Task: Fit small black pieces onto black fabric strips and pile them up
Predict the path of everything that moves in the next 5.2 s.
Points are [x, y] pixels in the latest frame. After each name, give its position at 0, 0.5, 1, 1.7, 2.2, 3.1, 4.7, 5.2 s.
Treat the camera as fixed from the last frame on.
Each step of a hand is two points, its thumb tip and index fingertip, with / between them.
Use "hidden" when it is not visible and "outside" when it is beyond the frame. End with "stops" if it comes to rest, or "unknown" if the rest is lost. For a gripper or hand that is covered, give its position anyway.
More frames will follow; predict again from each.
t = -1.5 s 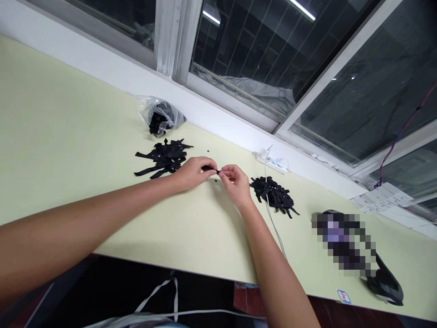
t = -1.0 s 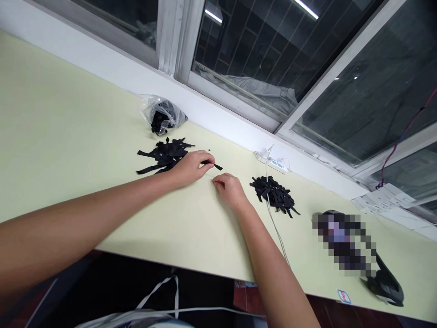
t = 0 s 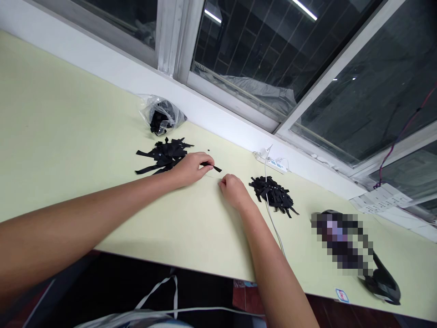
black fabric strip: [212, 165] [216, 174] [215, 174] [212, 173] [211, 173] [211, 171] hidden hidden
left hand: [213, 166]/[214, 168] [217, 175]/[220, 177] [216, 176]/[219, 177] [215, 176]/[216, 176] [215, 177]/[215, 177] [217, 175]/[217, 176] [186, 157]/[193, 154] [190, 162]/[185, 161]
right hand: [221, 183]/[221, 185] [237, 167]/[241, 165] [220, 171]/[224, 171] [218, 175]/[222, 173] [216, 177]/[221, 174] [219, 174]/[221, 172] [270, 176]/[272, 173] [240, 174]/[239, 171]

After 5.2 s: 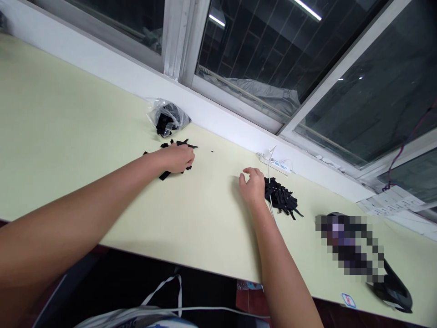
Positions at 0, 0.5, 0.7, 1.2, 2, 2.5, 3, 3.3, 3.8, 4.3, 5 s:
black fabric strip: hidden [213, 173] [212, 174] [219, 178] [222, 177] [226, 182] [226, 173] [226, 175] [222, 177] [226, 179] [225, 173]
left hand: [195, 163]/[190, 162] [222, 177]/[221, 179] [221, 177]/[221, 174] [222, 178]/[220, 179] [220, 178]/[221, 179] [220, 178]/[221, 180] [220, 174]/[221, 175] [219, 179]/[224, 180] [216, 179]/[220, 184] [217, 177]/[215, 186] [217, 173]/[219, 177]
right hand: [244, 175]/[243, 172] [220, 175]/[219, 174] [221, 176]/[221, 176] [224, 178]/[225, 177] [223, 178]/[226, 179] [223, 178]/[224, 178] [229, 176]/[232, 173] [223, 176]/[226, 173] [222, 180]/[218, 176] [221, 178]/[220, 176] [229, 175]/[227, 176]

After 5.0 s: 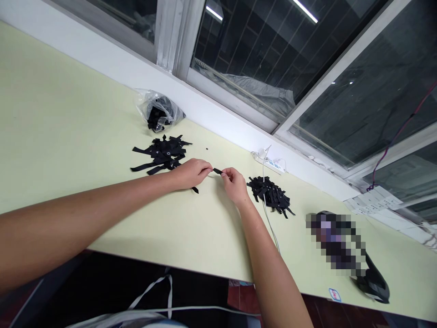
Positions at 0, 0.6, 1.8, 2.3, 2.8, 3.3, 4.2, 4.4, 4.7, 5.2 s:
black fabric strip: [218, 171] [230, 171] [220, 170] [220, 170] [219, 173] stops
right hand: [223, 174]/[221, 175] [234, 174]/[231, 176] [225, 174]/[222, 173] [223, 174]/[222, 173] [219, 176]/[219, 171] [219, 176]/[218, 172] [220, 176]/[217, 171] [226, 173]/[221, 170] [220, 183]/[217, 184] [220, 184]/[218, 183]

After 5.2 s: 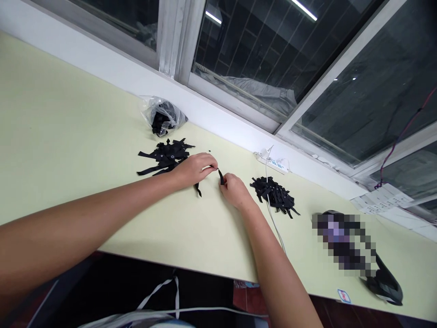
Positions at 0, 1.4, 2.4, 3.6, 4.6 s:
left hand: [216, 167]/[217, 171] [218, 173]/[218, 176] [216, 176]/[217, 179] [214, 178]/[218, 180] [215, 181]/[216, 180]
right hand: [224, 185]/[221, 184] [331, 253]/[343, 244] [325, 250]/[328, 233] [220, 176]/[218, 176] [217, 179]/[219, 176]

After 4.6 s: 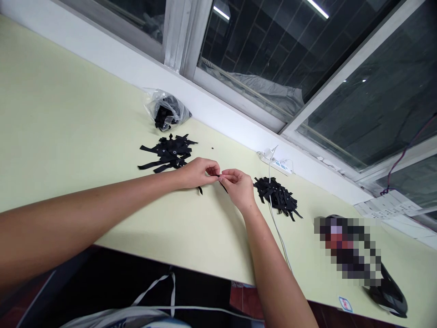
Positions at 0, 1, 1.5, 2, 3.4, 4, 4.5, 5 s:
black fabric strip: [221, 181] [221, 172] [234, 169] hidden hidden hidden hidden hidden
black fabric strip: [200, 190] [200, 190] [200, 190] [200, 190] [200, 190] [195, 179] [220, 175] [222, 171]
left hand: [217, 179]/[218, 178] [221, 170]/[220, 170] [212, 167]/[217, 165] [211, 164]/[219, 169] [210, 164]/[218, 166] [204, 158]/[213, 160] [208, 159]/[215, 161] [215, 173]/[222, 167]
right hand: [219, 177]/[221, 174] [223, 172]/[223, 178] [240, 170]/[240, 176] unknown

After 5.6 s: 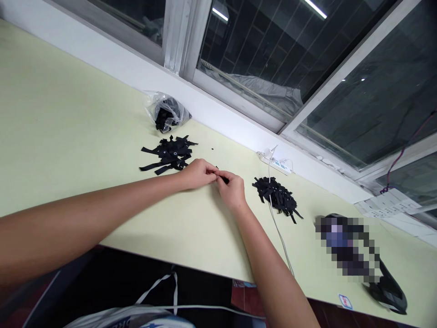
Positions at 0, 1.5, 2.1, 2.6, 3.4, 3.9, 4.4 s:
left hand: [213, 177]/[221, 179] [217, 170]/[216, 172] [221, 174]/[221, 173] [219, 175]/[219, 175] [219, 173]/[215, 168] [219, 174]/[216, 169] [220, 174]/[219, 174]
right hand: [218, 178]/[213, 173] [227, 172]/[226, 172] [222, 173]/[223, 171] [221, 173]/[222, 171] [221, 173]/[222, 170] [220, 173]/[219, 174] [221, 173]/[219, 174]

